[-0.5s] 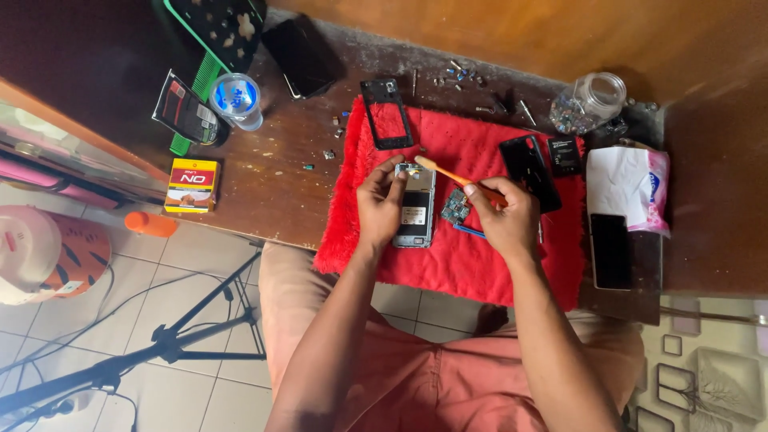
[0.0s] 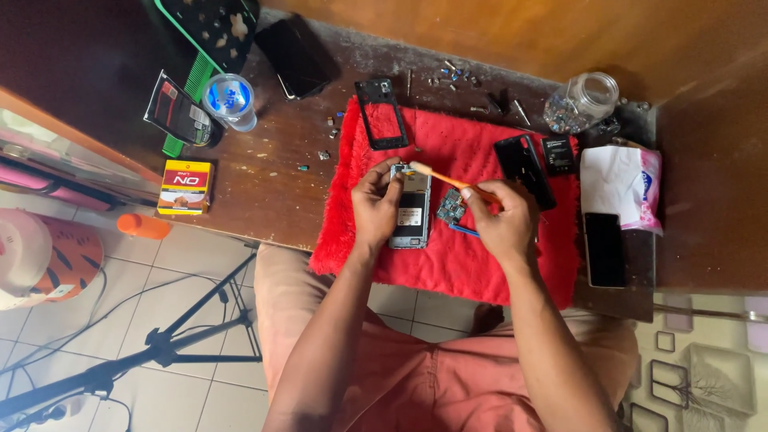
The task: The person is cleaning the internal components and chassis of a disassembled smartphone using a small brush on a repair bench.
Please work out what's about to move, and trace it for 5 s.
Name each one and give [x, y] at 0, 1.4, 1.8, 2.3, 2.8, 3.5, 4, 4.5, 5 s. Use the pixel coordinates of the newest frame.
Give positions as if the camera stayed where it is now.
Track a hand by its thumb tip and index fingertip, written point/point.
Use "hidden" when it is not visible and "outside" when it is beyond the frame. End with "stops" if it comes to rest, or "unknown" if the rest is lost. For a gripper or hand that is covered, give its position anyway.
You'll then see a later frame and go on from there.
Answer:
orange toothbrush: [455, 182] [435, 186] [448, 184] [444, 184] [443, 187] [469, 176] [470, 177] [448, 168] [452, 175]
left hand: [402, 175]/[399, 158] [400, 180]/[397, 162] [402, 177]/[397, 158] [400, 177]/[396, 158] [401, 178]/[396, 159] [404, 178]/[401, 159] [400, 172]/[393, 168] [403, 179]/[402, 177] [404, 180]/[399, 154]
right hand: [462, 194]/[470, 190] [442, 194]/[450, 188] [456, 194]/[464, 187] [449, 194]/[456, 187] [448, 197]/[455, 191] [474, 188]/[483, 185] [475, 191]/[486, 187] [452, 179]/[459, 177] [457, 186]/[465, 184]

